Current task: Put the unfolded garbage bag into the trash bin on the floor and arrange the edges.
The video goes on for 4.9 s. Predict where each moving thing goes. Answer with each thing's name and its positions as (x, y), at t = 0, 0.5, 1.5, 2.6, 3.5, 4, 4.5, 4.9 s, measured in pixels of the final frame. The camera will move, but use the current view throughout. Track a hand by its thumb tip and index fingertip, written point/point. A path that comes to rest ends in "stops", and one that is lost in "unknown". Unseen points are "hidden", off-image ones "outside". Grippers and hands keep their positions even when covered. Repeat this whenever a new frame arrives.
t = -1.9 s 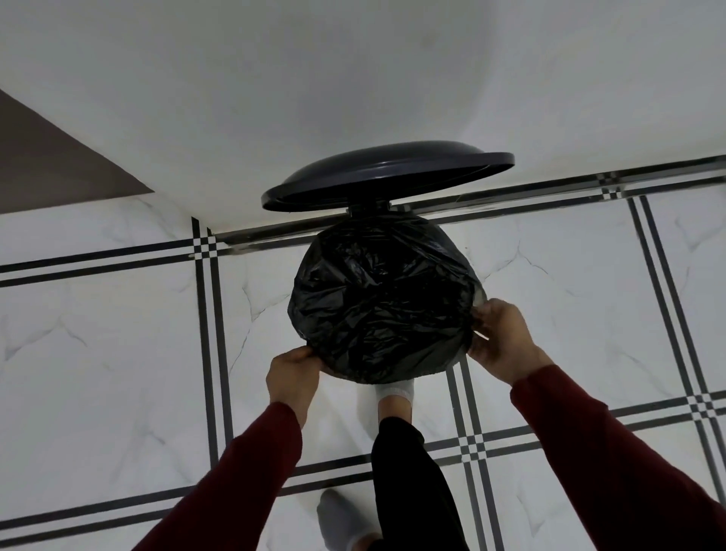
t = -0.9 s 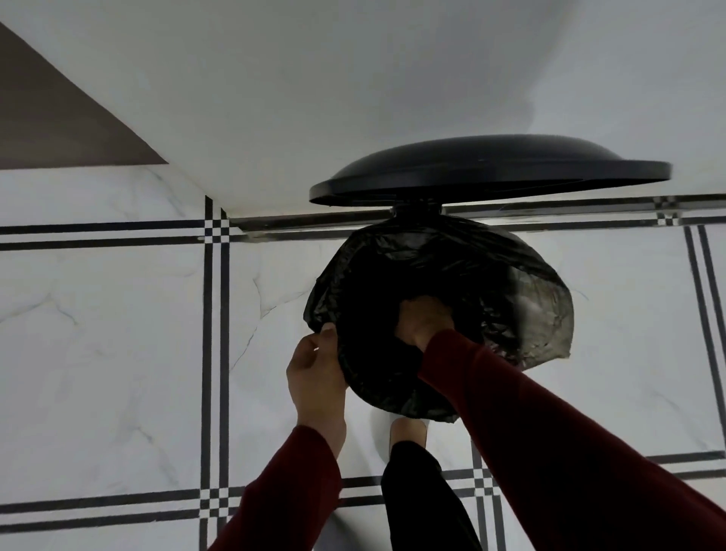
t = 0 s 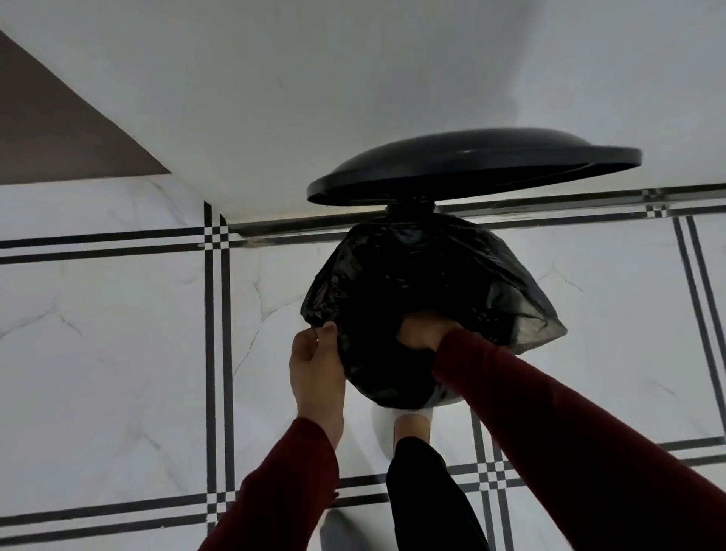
left hand: (331, 322)/(338, 330) (331, 323)/(328, 334) (393, 420)/(385, 413) (334, 362)/(336, 356) (327, 340)/(330, 336) (329, 320)/(339, 329) (326, 317)/(330, 312) (328, 319)/(339, 308)
right hand: (396, 331)/(402, 325) (395, 318)/(404, 320) (514, 387)/(512, 371) (516, 325)/(517, 316) (520, 328)/(520, 318) (520, 318)/(516, 312) (529, 303)/(523, 307) (494, 247)/(490, 243)

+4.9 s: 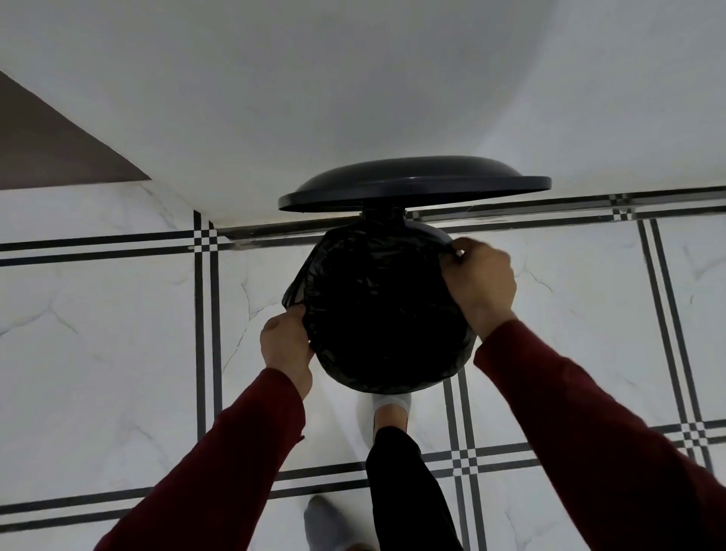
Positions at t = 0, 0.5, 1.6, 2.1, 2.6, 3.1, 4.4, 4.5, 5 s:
left hand: (305, 318)/(314, 308) (306, 280)/(276, 272) (327, 234)/(322, 268) (322, 232)/(313, 275) (327, 227)/(312, 274) (292, 273)/(292, 287) (316, 335)/(322, 329) (315, 331)/(323, 330) (341, 394)/(329, 332)
right hand: (453, 253)/(452, 249) (450, 222)/(446, 233) (433, 209)/(443, 248) (432, 205)/(437, 241) (448, 233)/(442, 245) (501, 264)/(493, 268) (471, 316)/(469, 320) (472, 317)/(468, 320) (475, 364)/(455, 322)

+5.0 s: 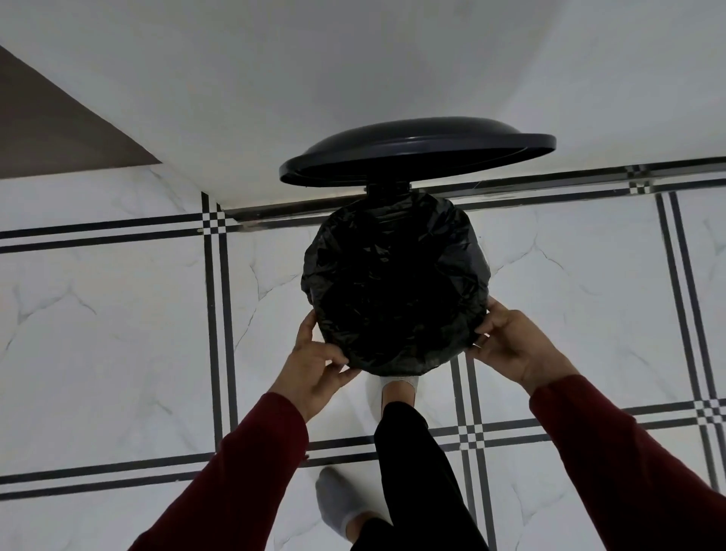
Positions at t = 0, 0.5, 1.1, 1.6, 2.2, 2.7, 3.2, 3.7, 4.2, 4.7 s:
left hand: (345, 366)/(333, 308) (350, 354)/(336, 321) (321, 322)/(334, 322) (315, 325)/(322, 308) (316, 308)/(318, 301) (312, 305)/(316, 309) (314, 296)/(329, 299) (322, 302)/(329, 307) (315, 297)/(323, 304) (318, 297)/(329, 299)
right hand: (478, 337)/(459, 297) (479, 334)/(464, 304) (479, 285)/(472, 295) (478, 297)/(477, 296) (481, 290)/(485, 287) (481, 282)/(479, 287) (477, 264)/(458, 286) (414, 303)/(413, 288) (406, 313)/(412, 294) (376, 293)/(384, 286)

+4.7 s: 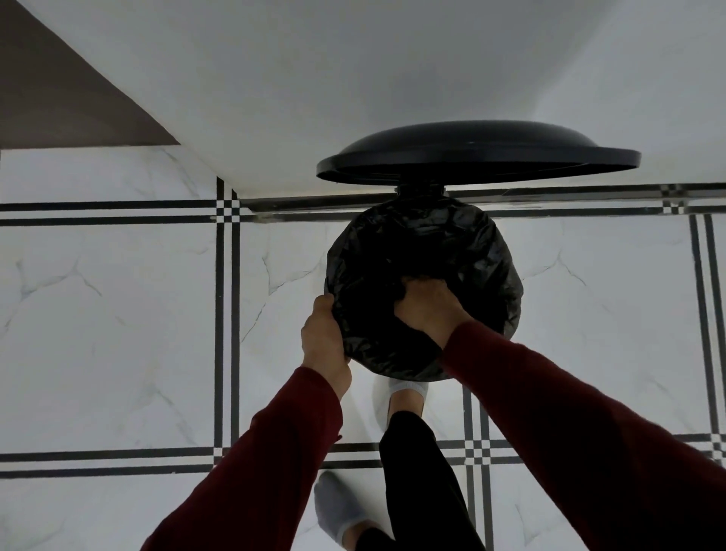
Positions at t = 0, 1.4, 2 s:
black garbage bag: (422, 287) (453, 326) (453, 326)
dark round trash bin lid: (478, 153) (479, 181) (430, 289)
left hand: (338, 301)/(350, 305) (477, 203)/(466, 142) (398, 398)/(429, 357)
right hand: (399, 301)/(406, 293) (557, 191)/(541, 145) (487, 371)/(482, 350)

